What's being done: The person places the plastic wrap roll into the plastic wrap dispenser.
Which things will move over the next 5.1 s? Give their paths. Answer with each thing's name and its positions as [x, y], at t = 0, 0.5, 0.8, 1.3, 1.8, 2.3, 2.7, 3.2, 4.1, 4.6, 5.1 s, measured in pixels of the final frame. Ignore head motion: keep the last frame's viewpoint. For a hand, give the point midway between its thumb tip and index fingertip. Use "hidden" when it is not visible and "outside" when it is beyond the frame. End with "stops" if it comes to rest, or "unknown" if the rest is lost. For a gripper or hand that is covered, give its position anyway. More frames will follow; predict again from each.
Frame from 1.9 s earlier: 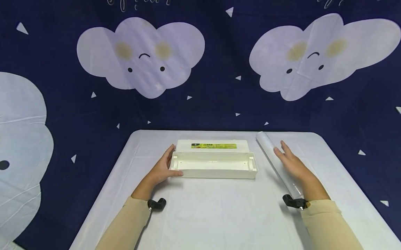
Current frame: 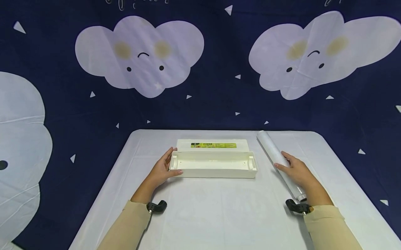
plastic wrap roll: [279, 163] [279, 163] [279, 163] [279, 163] [278, 164] [278, 163] [277, 163] [277, 163] [277, 157] [274, 153] [273, 150]
right hand: [280, 158] [280, 160] [280, 160] [279, 160] [280, 160] [280, 160] [279, 160] [279, 159] [278, 154] [276, 150] [272, 147]

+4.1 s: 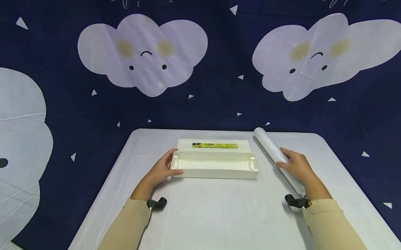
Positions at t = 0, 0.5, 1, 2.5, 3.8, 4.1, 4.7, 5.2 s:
plastic wrap roll: [278, 158] [276, 154] [275, 151] [252, 145] [236, 147] [233, 148] [229, 151] [224, 153]
right hand: [280, 156] [277, 152] [274, 148] [253, 142] [236, 145] [233, 147] [229, 150] [226, 153]

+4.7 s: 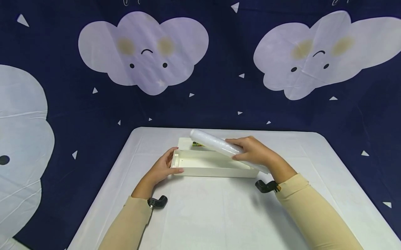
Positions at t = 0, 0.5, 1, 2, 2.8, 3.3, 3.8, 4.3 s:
plastic wrap roll: [229, 150] [225, 152] [225, 154] [223, 156] [220, 157] [218, 158] stops
right hand: [230, 149] [227, 152] [227, 154] [227, 157] [226, 157] [224, 159] [221, 159] [219, 160]

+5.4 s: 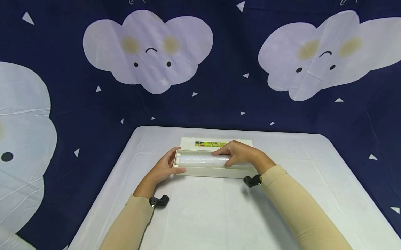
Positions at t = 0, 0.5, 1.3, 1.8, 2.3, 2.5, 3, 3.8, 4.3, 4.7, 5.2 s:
right hand: [220, 162] [219, 162] [219, 162] [219, 163] [220, 163] [220, 162] [240, 143] [250, 154] [252, 159] stops

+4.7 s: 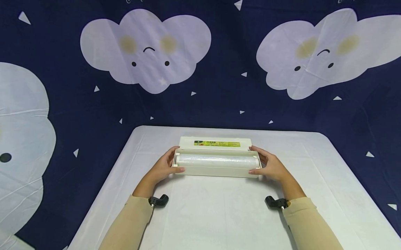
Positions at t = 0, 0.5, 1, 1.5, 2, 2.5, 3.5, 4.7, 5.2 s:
left hand: [183, 159] [183, 158] [183, 158] [180, 158] [175, 150] [175, 140] [183, 134] [190, 141] [191, 142]

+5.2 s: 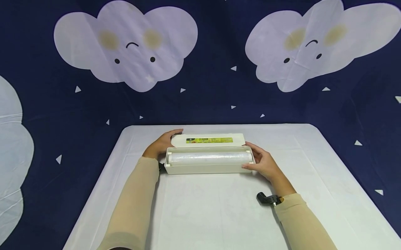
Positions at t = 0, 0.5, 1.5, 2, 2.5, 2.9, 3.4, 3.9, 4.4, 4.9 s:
white dispenser lid with yellow-green label: [208, 140] [206, 139] [204, 137] [204, 137] [202, 134] [201, 131] [202, 130] [203, 131] [205, 134] [206, 137]
left hand: [183, 140] [180, 140] [178, 139] [177, 139] [175, 136] [173, 134] [174, 132] [174, 133] [174, 135] [175, 137]

